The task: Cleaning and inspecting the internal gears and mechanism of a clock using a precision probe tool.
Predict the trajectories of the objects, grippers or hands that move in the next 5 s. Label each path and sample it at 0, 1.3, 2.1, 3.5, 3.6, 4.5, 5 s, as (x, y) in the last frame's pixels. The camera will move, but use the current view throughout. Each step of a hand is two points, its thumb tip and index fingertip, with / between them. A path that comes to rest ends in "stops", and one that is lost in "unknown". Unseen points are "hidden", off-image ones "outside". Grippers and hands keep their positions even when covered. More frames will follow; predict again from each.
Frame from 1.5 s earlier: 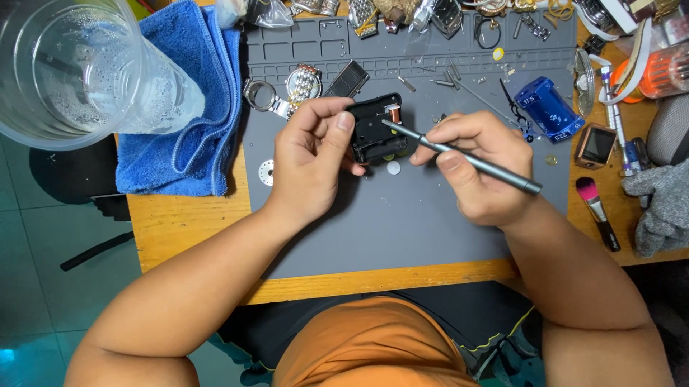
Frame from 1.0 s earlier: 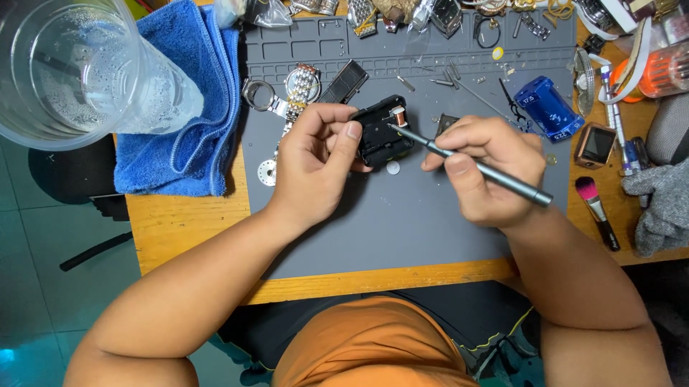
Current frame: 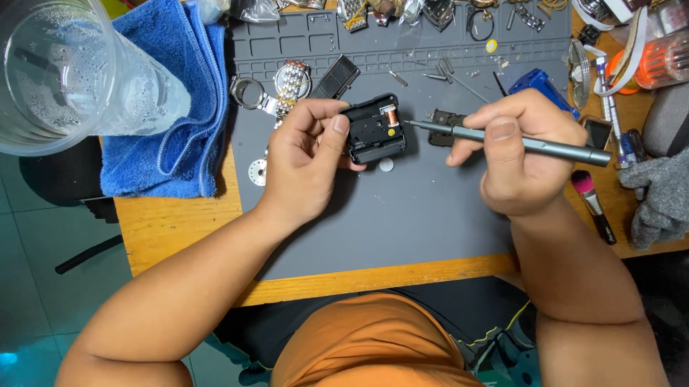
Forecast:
black clock movement housing: (374, 129) (379, 135) (369, 121) (382, 132) (383, 125) (393, 142) (397, 140)
gray precision screwdriver: (508, 141) (493, 109) (481, 118) (458, 169) (463, 164) (467, 158) (484, 152)
small black plastic gear plate: (374, 128) (379, 142) (380, 148) hidden hidden hidden hidden
left hand: (344, 122)/(347, 112) (352, 128)/(355, 117) (356, 134)/(353, 120) (375, 148)/(375, 132) (375, 148)/(373, 133) (390, 175)/(389, 167) (391, 177)/(390, 169)
right hand: (494, 115)/(470, 121) (484, 78)/(453, 115) (455, 97)/(441, 127) (421, 161)/(419, 150) (427, 161)/(424, 150) (438, 143)/(430, 143) (450, 137)/(438, 139)

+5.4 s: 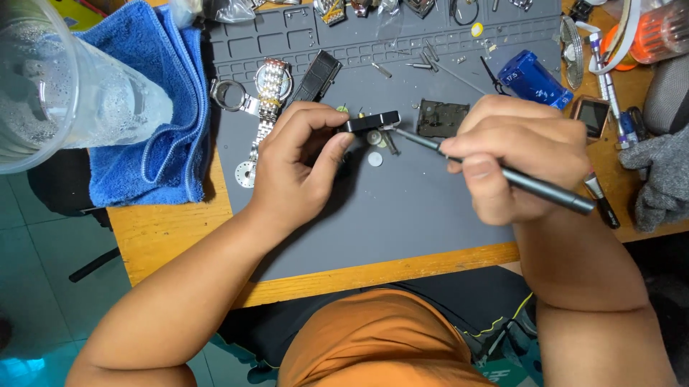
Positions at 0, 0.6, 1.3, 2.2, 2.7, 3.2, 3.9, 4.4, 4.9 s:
black clock movement housing: (368, 124) (364, 123) (363, 139) (365, 142) (362, 131) (350, 122) (356, 132) (351, 123) (361, 135)
gray precision screwdriver: (491, 168) (465, 155) (482, 101) (475, 118) (486, 135) (412, 177) (417, 199) (419, 197) (425, 186)
copper coil assembly: hidden (379, 129) (381, 138) (378, 149) (377, 133) hidden hidden hidden hidden
left hand: (344, 135)/(343, 123) (340, 133)/(338, 120) (338, 129)/(338, 115) (341, 136)/(341, 124) (350, 142)/(348, 123) (346, 141)/(331, 134) (371, 168)/(336, 137) (364, 160)/(337, 115) (368, 163)/(348, 116)
right hand: (473, 149)/(447, 149) (434, 137)/(422, 136) (458, 79)/(431, 99) (444, 102)/(426, 119) (455, 111)/(433, 121) (380, 177)/(383, 152) (382, 191)/(385, 167) (384, 188)/(392, 172) (393, 174)/(397, 167)

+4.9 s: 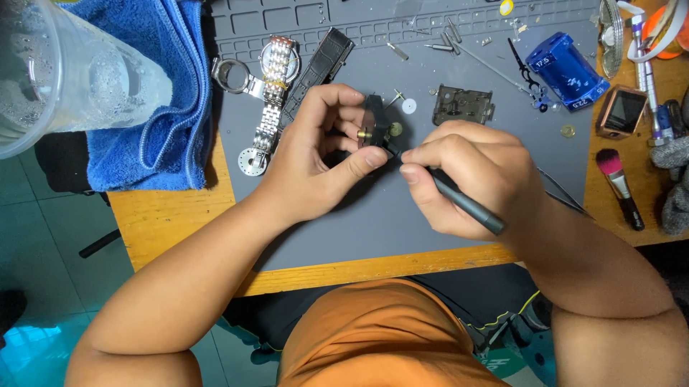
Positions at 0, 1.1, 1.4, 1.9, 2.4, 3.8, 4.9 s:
black clock movement housing: (375, 125) (346, 120) (342, 112) (361, 129) (356, 128) (334, 108) (330, 103)
gray precision screwdriver: (444, 185) (463, 177) (490, 139) (440, 137) (434, 136) (505, 130) (457, 87)
copper coil assembly: hidden (365, 122) (361, 105) (380, 115) (375, 115) (356, 99) (354, 92)
thin metal contact strip: hidden (364, 141) (370, 125) (392, 137) (389, 139) hidden hidden
left hand: (381, 156)/(361, 103) (312, 96)/(364, 85) (304, 100)/(346, 70) (337, 145)/(361, 86) (333, 144)/(362, 89) (289, 96)/(338, 60) (280, 95)/(331, 55)
right hand: (408, 171)/(413, 162) (441, 161)/(428, 159) (450, 140)/(438, 133) (408, 134)/(413, 145) (408, 133)/(414, 145) (476, 135)/(448, 112) (476, 63)/(425, 84)

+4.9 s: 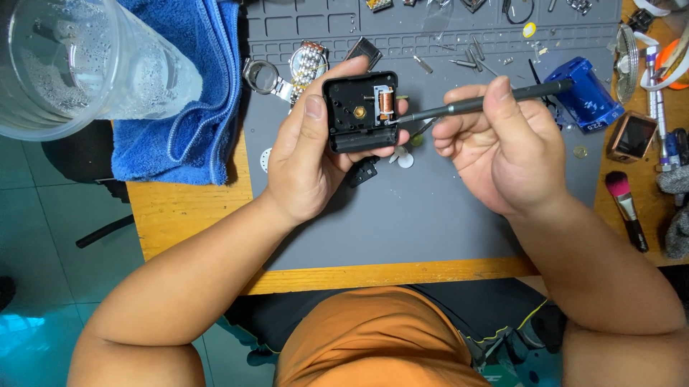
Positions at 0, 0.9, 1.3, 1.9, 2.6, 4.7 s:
black clock movement housing: (362, 112) (365, 122) (367, 121) (368, 123) (380, 130) (417, 166)
gray precision screwdriver: (480, 104) (506, 149) (506, 125) (511, 127) (488, 107) (502, 142)
copper coil assembly: (385, 103) (387, 103) (391, 104) (393, 105) (400, 129) hidden
left hand: (318, 101)/(363, 66) (336, 138)/(357, 85) (336, 139)/(360, 86) (339, 141)/(361, 85) (357, 148)/(379, 94) (275, 347)/(263, 344)
right hand: (501, 83)/(449, 99) (491, 150)/(464, 119) (501, 119)/(463, 113) (514, 119)/(472, 113) (507, 84)/(455, 107) (445, 175)/(465, 151)

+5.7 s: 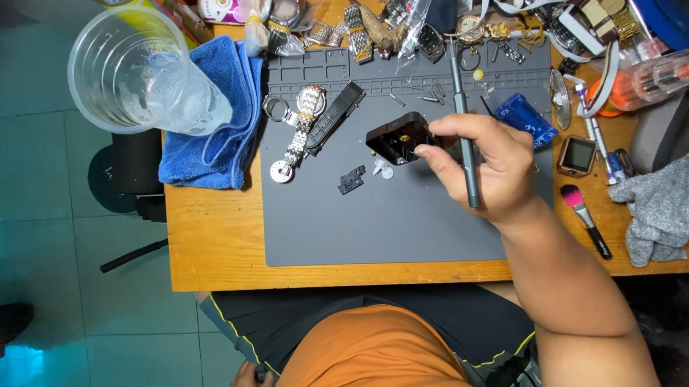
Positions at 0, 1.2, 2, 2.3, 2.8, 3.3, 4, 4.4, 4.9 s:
black clock movement housing: (402, 139) (398, 139) (389, 155) (384, 150) (364, 123) (363, 122) (369, 132) (363, 127) (355, 121)
gray precision screwdriver: (463, 124) (455, 124) (444, 131) (432, 130) (424, 153) (422, 154) (434, 148) (424, 153) (413, 155)
left hand: (269, 375)/(267, 361) (265, 370)/(250, 377) (344, 226)/(339, 169) (376, 158)/(394, 147) (354, 134)/(372, 125) (353, 134)/(372, 123) (358, 143)/(375, 132) (354, 139)/(370, 129) (346, 133)/(365, 124)
right hand: (419, 147)/(437, 126) (416, 148)/(434, 126) (409, 161)/(421, 136) (403, 146)/(405, 125) (407, 161)/(404, 146) (406, 162)/(401, 144) (411, 142)/(405, 134) (405, 149)/(398, 144) (396, 157)/(394, 147)

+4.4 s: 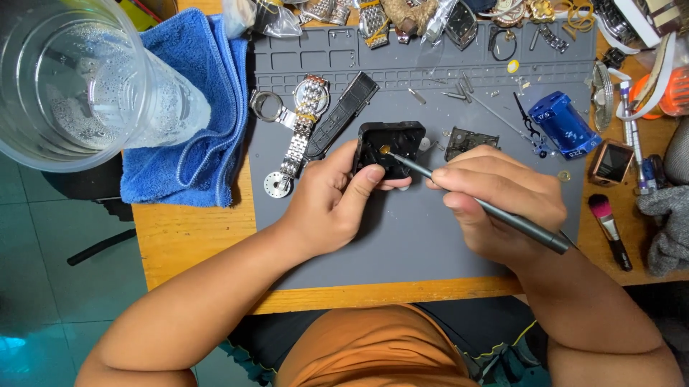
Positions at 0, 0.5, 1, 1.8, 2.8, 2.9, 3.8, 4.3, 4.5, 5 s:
black clock movement housing: (389, 149) (380, 143) (389, 150) (385, 147) (374, 142) (373, 142) (369, 145) stops
gray precision screwdriver: (477, 200) (462, 201) (481, 190) (454, 212) (453, 203) (452, 202) (437, 211) stops
left hand: (379, 169)/(396, 149) (369, 163)/(389, 143) (376, 167)/(396, 148) (377, 168)/(390, 148) (365, 165)/(382, 145) (362, 163)/(382, 146) (361, 158)/(376, 147) stops
right hand: (452, 194)/(438, 180) (441, 204)/(433, 184) (453, 185)/(441, 166) (429, 203)/(424, 188) (435, 205)/(423, 183) (434, 206)/(424, 185) (413, 211)/(408, 189) (412, 208)/(403, 193) (416, 210)/(409, 190) (412, 203)/(407, 196)

